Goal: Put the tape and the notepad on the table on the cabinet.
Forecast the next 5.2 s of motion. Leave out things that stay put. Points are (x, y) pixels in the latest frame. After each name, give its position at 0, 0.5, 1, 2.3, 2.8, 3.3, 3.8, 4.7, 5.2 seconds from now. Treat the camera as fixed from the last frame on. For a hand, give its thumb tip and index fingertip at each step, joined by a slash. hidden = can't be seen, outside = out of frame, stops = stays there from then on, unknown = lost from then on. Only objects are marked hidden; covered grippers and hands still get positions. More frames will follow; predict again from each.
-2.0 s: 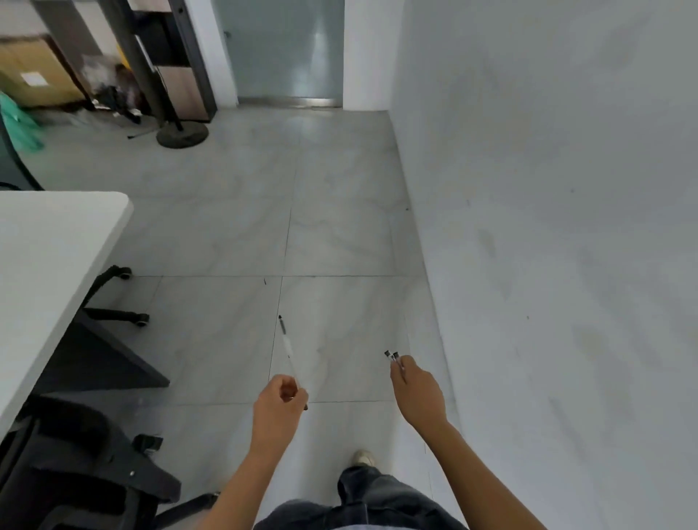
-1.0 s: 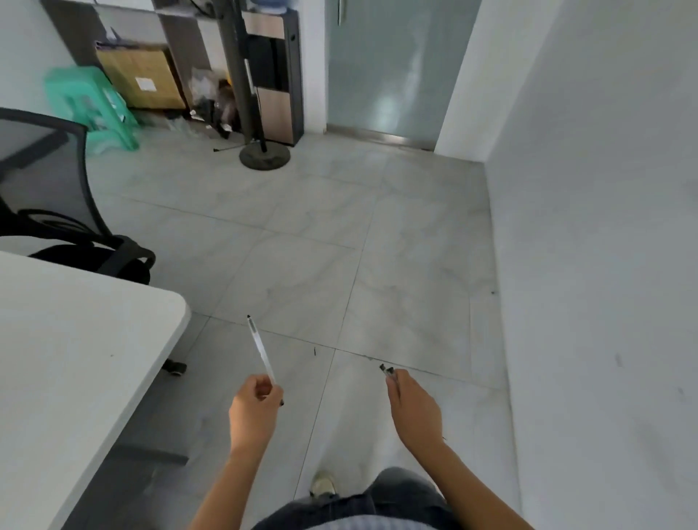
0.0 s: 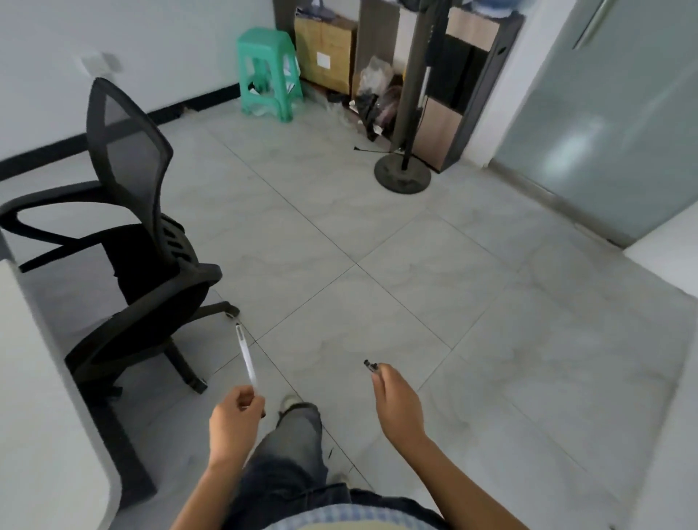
white pen with black tip: (250, 368) (291, 189) (346, 129) (271, 14) (250, 12) outside outside outside outside
bunch of pens: (375, 370) (382, 221) (409, 129) (326, 17) (311, 17) outside outside outside outside
left hand: (259, 396)/(261, 391) (298, 205)/(299, 204) (352, 142)/(355, 140) (281, 22)/(280, 22) (262, 19)/(260, 19) outside outside outside outside
right hand: (373, 370)/(369, 378) (378, 213)/(376, 223) (410, 110)/(408, 131) outside/(327, 24) (309, 6)/(312, 15) outside outside outside outside

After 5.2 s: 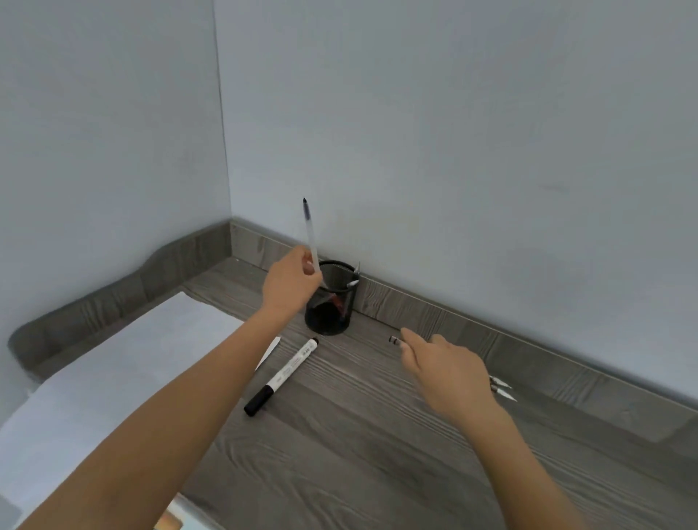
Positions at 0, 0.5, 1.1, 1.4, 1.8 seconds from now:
white pen with black tip: (313, 245) (326, 280) hidden hidden hidden
bunch of pens: (449, 366) (421, 334) (361, 253) (335, 281) (336, 278)
left hand: (319, 269)/(315, 263) (325, 272)/(324, 265) (328, 299)/(303, 267) (326, 300)/(309, 272) (327, 300)/(315, 278)
right hand: (401, 335)/(398, 318) (372, 303)/(377, 288) (336, 263)/(332, 260) (333, 264)/(334, 268) (360, 231)/(354, 239)

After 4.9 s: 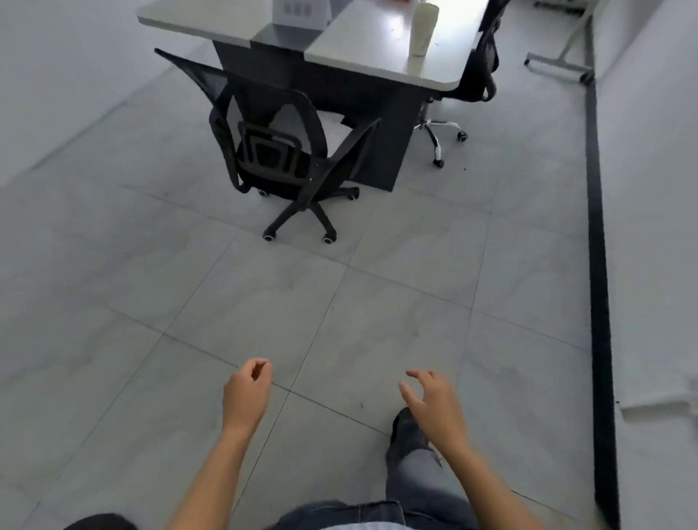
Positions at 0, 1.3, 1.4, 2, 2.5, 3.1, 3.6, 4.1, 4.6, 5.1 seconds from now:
left hand: (270, 363)/(279, 370) (507, 109)/(514, 110) (508, 99)/(512, 104) (545, 63)/(552, 63) (550, 25)/(555, 26) (544, 8)/(546, 10) outside outside outside outside
right hand: (401, 379)/(405, 367) (563, 124)/(562, 125) (570, 112)/(569, 113) (608, 69)/(604, 72) (598, 42)/(594, 46) (585, 13)/(583, 17) outside outside outside outside

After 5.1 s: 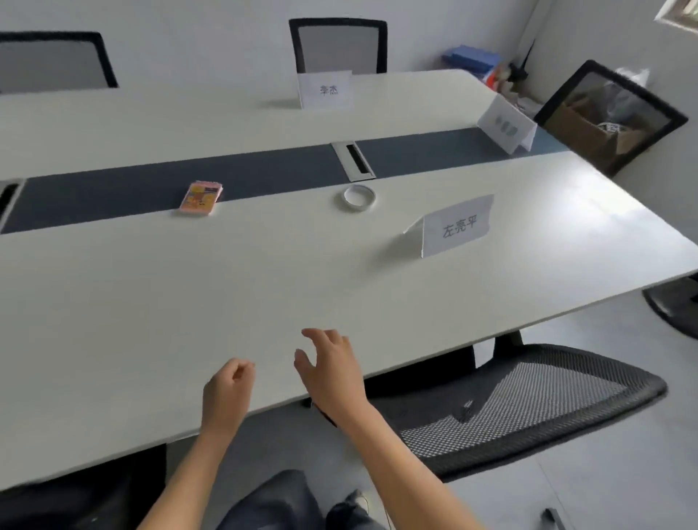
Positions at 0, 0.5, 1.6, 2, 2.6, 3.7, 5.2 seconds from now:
small pink spiral notepad: (201, 198) (201, 198) (206, 218) (213, 295) (177, 454) hidden hidden
white tape roll: (359, 197) (359, 197) (342, 218) (314, 277) (270, 378) outside hidden
left hand: (248, 365)/(259, 371) (197, 297)/(189, 288) (218, 235)/(194, 224) (222, 310)/(201, 304) (210, 469)/(159, 465) unknown
right hand: (299, 344)/(303, 321) (311, 268)/(318, 257) (326, 225)/(331, 230) (297, 293)/(301, 302) (261, 422)/(267, 423) outside unknown

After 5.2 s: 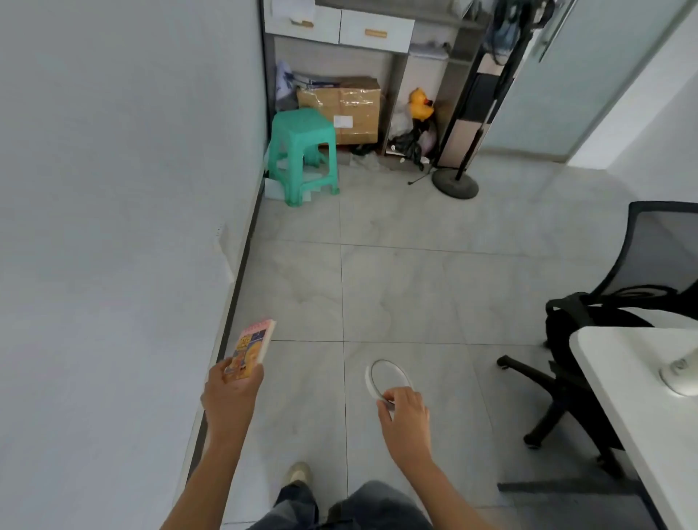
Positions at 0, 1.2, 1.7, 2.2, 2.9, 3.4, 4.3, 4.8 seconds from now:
small pink spiral notepad: (250, 351) (319, 146) (343, 98) (349, 68) (341, 27) outside outside outside
white tape roll: (388, 382) (382, 161) (390, 115) (392, 73) (385, 44) outside outside outside
left hand: (260, 364)/(240, 356) (323, 152)/(310, 155) (346, 102)/(335, 104) (352, 69)/(342, 80) (347, 33)/(336, 34) outside outside outside
right hand: (380, 397)/(379, 400) (379, 166)/(381, 169) (386, 120)/(387, 122) (388, 78)/(390, 78) (380, 52)/(381, 49) (375, 4)/(377, 7) outside (389, 51)/(397, 52)

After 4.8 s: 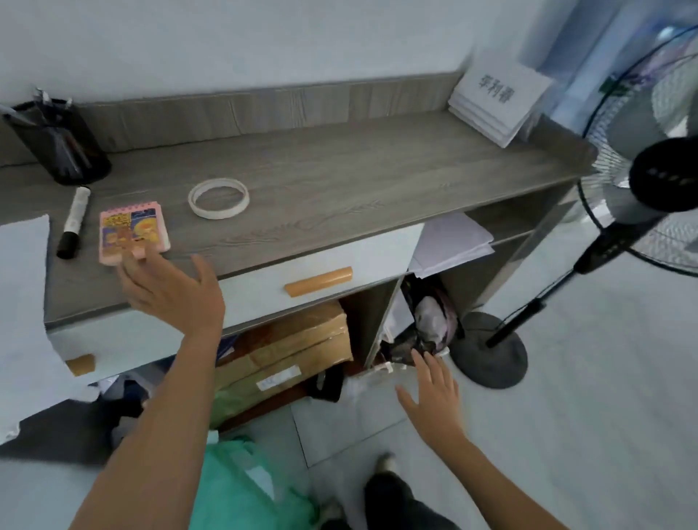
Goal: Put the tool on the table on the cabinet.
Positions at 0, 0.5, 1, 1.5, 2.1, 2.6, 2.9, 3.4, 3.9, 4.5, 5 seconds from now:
left hand: (190, 258)/(142, 247) (417, 499)/outside outside outside unknown
right hand: (397, 379)/(412, 351) outside/(541, 513) outside unknown

